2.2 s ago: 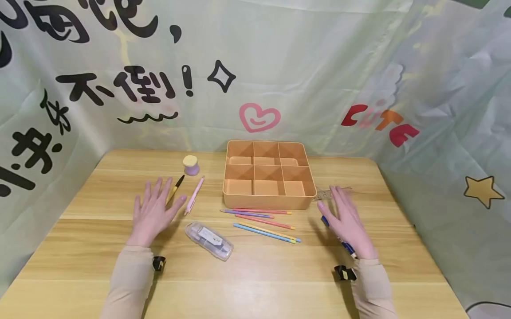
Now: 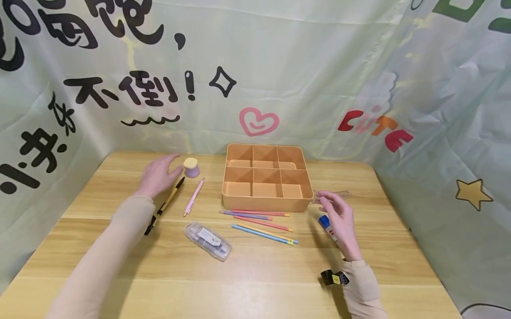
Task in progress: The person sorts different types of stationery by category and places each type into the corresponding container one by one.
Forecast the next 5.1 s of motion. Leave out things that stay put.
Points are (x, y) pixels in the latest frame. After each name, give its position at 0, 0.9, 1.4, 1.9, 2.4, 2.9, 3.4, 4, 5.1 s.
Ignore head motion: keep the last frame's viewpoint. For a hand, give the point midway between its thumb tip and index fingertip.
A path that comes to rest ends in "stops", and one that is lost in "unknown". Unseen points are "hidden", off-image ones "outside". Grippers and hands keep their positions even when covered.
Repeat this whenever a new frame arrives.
purple pencil sharpener with yellow top: (191, 167) (191, 167) (192, 165) (194, 164) (199, 161) (210, 155) (223, 150) (235, 153) (239, 159)
left hand: (184, 160) (199, 164) (200, 162) (200, 161) (205, 157) (216, 150) (230, 146) (240, 148) (247, 157)

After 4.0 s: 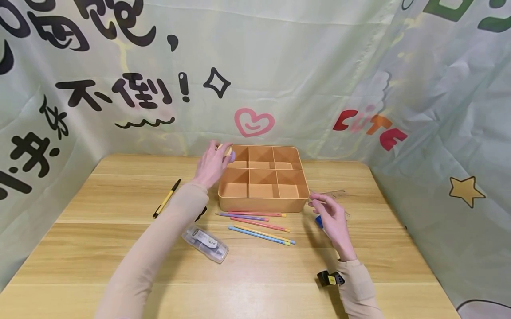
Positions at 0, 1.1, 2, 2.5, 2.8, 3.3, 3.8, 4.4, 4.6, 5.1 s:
purple pencil sharpener with yellow top: (230, 154) (235, 161) (235, 167) stops
left hand: (236, 149) (243, 158) (234, 156) (221, 164) (210, 179) (209, 188) (210, 191) stops
right hand: (317, 199) (317, 199) (318, 199) (321, 198) (324, 199) (325, 208) (326, 218) (323, 224) stops

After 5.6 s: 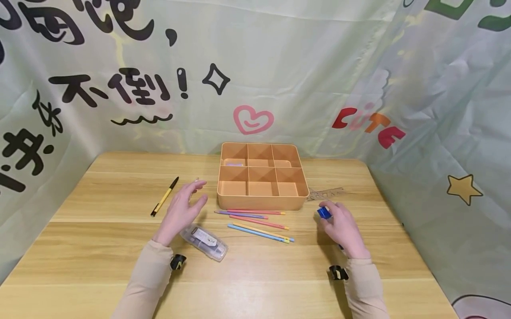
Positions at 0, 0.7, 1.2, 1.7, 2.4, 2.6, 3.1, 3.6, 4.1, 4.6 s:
glue bottle with blue cap: (330, 224) (330, 216) (335, 196) (336, 191) (314, 166) (309, 159) (292, 149) (284, 147) (276, 144) (268, 151)
left hand: (209, 190) (211, 191) (218, 191) (229, 200) stops
right hand: (327, 214) (332, 204) (342, 195) (347, 189) (328, 162) (321, 153) (304, 140) (293, 135) (283, 132) (273, 139)

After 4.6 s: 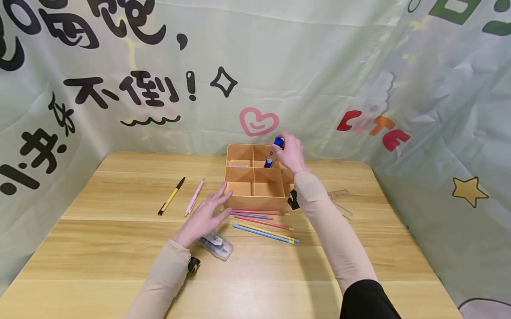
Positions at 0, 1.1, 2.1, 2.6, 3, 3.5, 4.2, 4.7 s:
glue bottle with blue cap: (274, 152) (265, 158) stops
left hand: (236, 201) (236, 201) (236, 202) (236, 202) (235, 201) (223, 207) (213, 232) (210, 238)
right hand: (278, 141) (282, 153) (297, 177) (315, 191) (318, 194) (317, 196) stops

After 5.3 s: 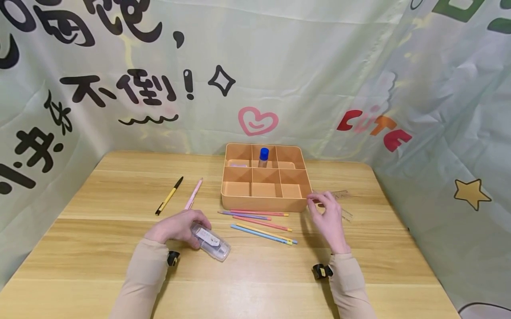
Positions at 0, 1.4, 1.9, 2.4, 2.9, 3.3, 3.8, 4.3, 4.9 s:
clear plastic compass case: (209, 242) (208, 240) (206, 236) (205, 231) (200, 213) (198, 199) (194, 193) (193, 184) (210, 176)
left hand: (207, 242) (207, 242) (204, 241) (204, 230) (199, 207) (191, 193) (186, 184) (183, 171) (193, 167)

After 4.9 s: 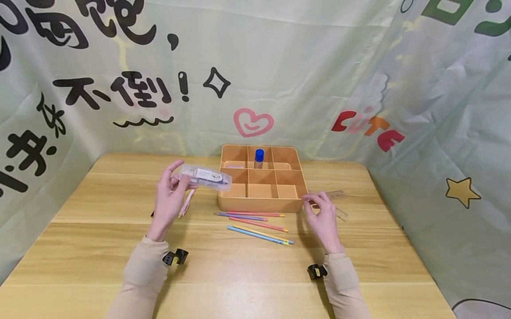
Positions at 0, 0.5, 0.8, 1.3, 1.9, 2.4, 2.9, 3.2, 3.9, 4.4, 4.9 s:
clear plastic compass case: (205, 177) (210, 175) (217, 174) (223, 179) (227, 181) stops
left hand: (188, 169) (198, 166) (206, 165) (217, 170) (221, 172) (226, 174) (221, 175) (220, 176) (215, 187) (218, 194) (221, 194)

